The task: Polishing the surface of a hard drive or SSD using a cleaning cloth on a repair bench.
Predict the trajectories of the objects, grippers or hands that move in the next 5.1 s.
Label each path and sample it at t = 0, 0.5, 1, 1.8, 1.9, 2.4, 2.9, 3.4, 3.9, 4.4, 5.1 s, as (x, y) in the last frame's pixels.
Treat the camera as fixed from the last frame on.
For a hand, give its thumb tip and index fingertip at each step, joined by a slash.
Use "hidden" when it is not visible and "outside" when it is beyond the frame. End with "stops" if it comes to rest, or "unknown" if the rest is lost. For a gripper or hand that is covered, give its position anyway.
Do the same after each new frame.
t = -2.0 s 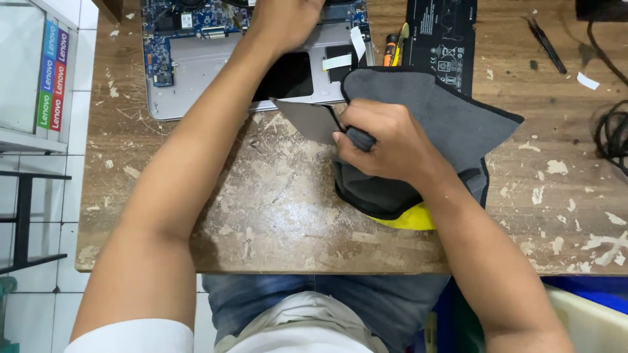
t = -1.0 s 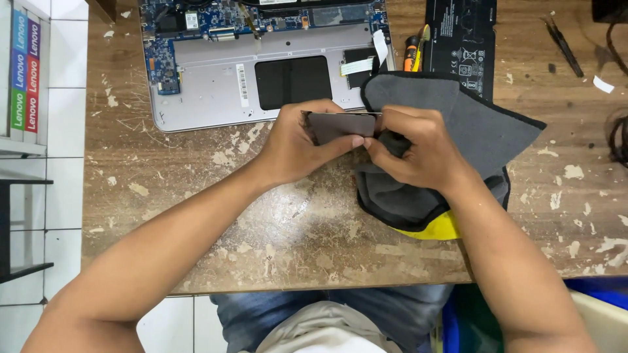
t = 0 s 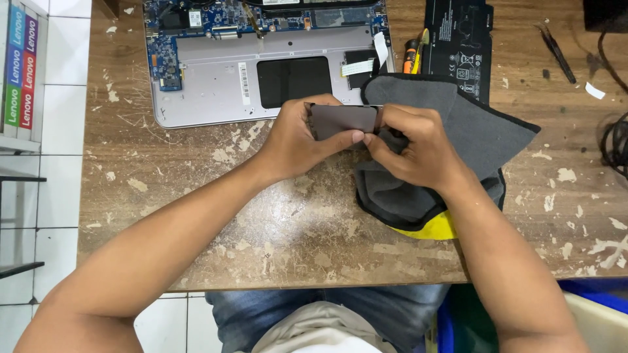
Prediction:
silver rectangular touchpad plate: (342, 122) (342, 121) (342, 122) (339, 121) (339, 119) (336, 118) (333, 117) (335, 118) (336, 119) (332, 117) (327, 114)
left hand: (358, 133)/(352, 127) (357, 132)/(351, 125) (359, 133)/(352, 125) (359, 132)/(350, 125) (358, 132)/(349, 125) (357, 130)/(346, 127) (352, 127)/(343, 121) (353, 129)/(346, 116) (352, 129)/(344, 112) (356, 124)/(343, 113) (344, 114)/(332, 104)
right hand: (364, 126)/(371, 142) (365, 125)/(369, 139) (367, 124)/(366, 133) (368, 127)/(383, 142) (367, 127)/(380, 141) (365, 129)/(371, 131) (363, 129)/(368, 128) (362, 128)/(367, 129) (363, 127)/(367, 130) (373, 132)/(372, 122) (376, 124)/(377, 111)

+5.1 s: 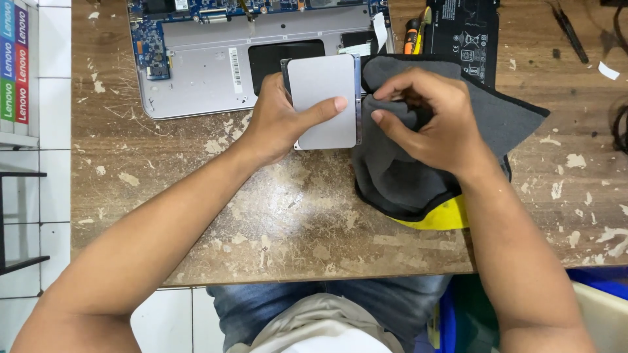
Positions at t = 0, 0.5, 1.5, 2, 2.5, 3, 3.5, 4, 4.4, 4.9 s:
silver rectangular touchpad plate: (324, 102) (320, 99) (334, 115) (335, 113) (333, 112) (337, 117) (331, 109) (330, 107) (336, 114) (343, 120)
left hand: (342, 101)/(329, 91) (334, 96)/(321, 94) (359, 111)/(339, 118) (353, 113)/(351, 98) (353, 113)/(351, 100) (355, 118)/(356, 103) (349, 105)/(345, 92) (351, 103)/(343, 98) (361, 113)/(335, 125) (362, 122)/(340, 129)
right hand: (376, 111)/(377, 97) (364, 126)/(360, 122) (372, 96)/(370, 99) (374, 93)/(377, 94) (372, 97)/(373, 98) (388, 83)/(390, 85) (392, 86)/(395, 92) (374, 101)/(378, 98) (372, 102)/(379, 100) (386, 92)/(396, 98)

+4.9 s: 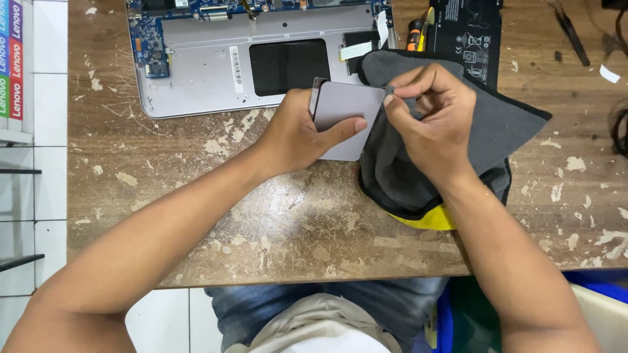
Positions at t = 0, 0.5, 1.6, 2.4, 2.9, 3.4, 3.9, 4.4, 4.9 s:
silver rectangular touchpad plate: (345, 121) (340, 112) (333, 106) (343, 122) (342, 123) (335, 118) (324, 109) (308, 88) (308, 86)
left hand: (365, 122)/(342, 129) (360, 115)/(343, 120) (352, 102)/(348, 88) (366, 127)/(359, 116) (364, 123)/(348, 127) (359, 114)/(339, 122) (343, 92)/(332, 110) (309, 58)/(293, 92) (310, 58)/(295, 88)
right hand: (389, 93)/(399, 98) (421, 68)/(435, 74) (378, 101)/(387, 94) (385, 95)/(398, 94) (378, 101)/(406, 98) (367, 114)/(406, 108) (355, 126)/(385, 121) (352, 143)/(388, 132) (367, 124)/(395, 117)

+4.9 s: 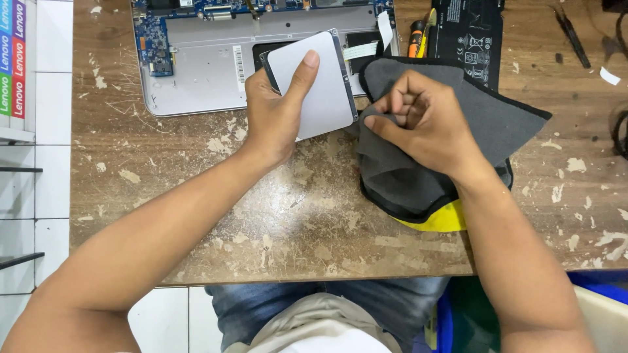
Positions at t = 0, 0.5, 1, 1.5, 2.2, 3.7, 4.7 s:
silver rectangular touchpad plate: (310, 86) (317, 93) (326, 100) (337, 108) (345, 121) (332, 166) (333, 164)
left hand: (312, 58)/(296, 88) (326, 67)/(309, 93) (339, 82)/(334, 100) (352, 99)/(351, 102) (361, 112)/(352, 122) (353, 175)/(336, 170) (358, 173)/(330, 164)
right hand: (369, 124)/(396, 117) (362, 126)/(370, 116) (361, 119)/(393, 116) (371, 108)/(406, 107) (383, 95)/(421, 99) (370, 154)/(407, 132) (372, 144)/(404, 127)

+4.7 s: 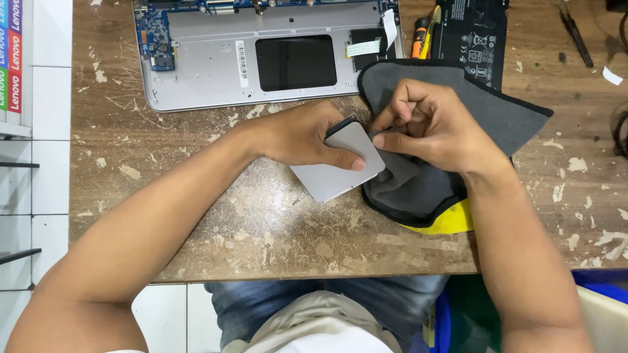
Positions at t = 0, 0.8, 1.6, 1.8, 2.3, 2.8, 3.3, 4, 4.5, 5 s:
silver rectangular touchpad plate: (338, 161) (340, 134) (333, 107) (328, 101) (320, 85) (342, 72) (338, 68) (333, 61) (334, 63) (327, 78)
left hand: (363, 170)/(334, 161) (363, 130)/(346, 137) (350, 87)/(343, 104) (342, 75)/(333, 98) (324, 58)/(325, 72) (359, 99)/(354, 77) (352, 91)/(347, 76) (348, 84)/(345, 71) (348, 86)/(338, 72) (357, 101)/(344, 88)
right hand: (377, 141)/(409, 124) (400, 116)/(428, 103) (361, 127)/(384, 112) (358, 131)/(382, 118) (361, 122)/(392, 113) (395, 85)/(433, 90) (376, 100)/(412, 101) (364, 117)/(404, 110) (391, 93)/(417, 92) (391, 97)/(411, 86)

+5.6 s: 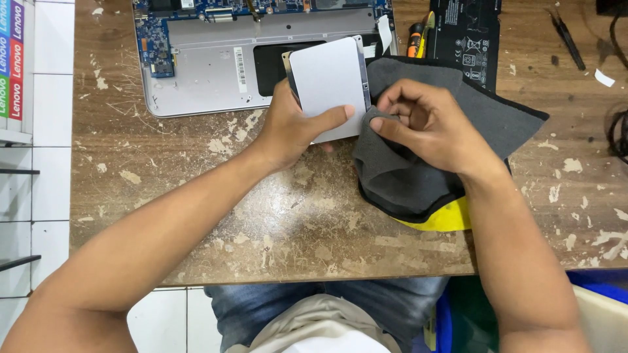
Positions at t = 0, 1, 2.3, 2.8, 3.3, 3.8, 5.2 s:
silver rectangular touchpad plate: (328, 90) (335, 110) (349, 121) (340, 113) (339, 114) (333, 105) (324, 96)
left hand: (353, 111)/(338, 92) (356, 109)/(342, 112) (368, 113)/(360, 128) (356, 108)/(354, 101) (372, 113)/(359, 125) (367, 105)/(353, 120) (343, 88)/(341, 87)
right hand: (373, 127)/(378, 114) (391, 105)/(396, 97) (405, 81)/(391, 103) (415, 71)/(415, 94) (383, 97)/(379, 122) (415, 80)/(405, 102) (374, 101)/(382, 122)

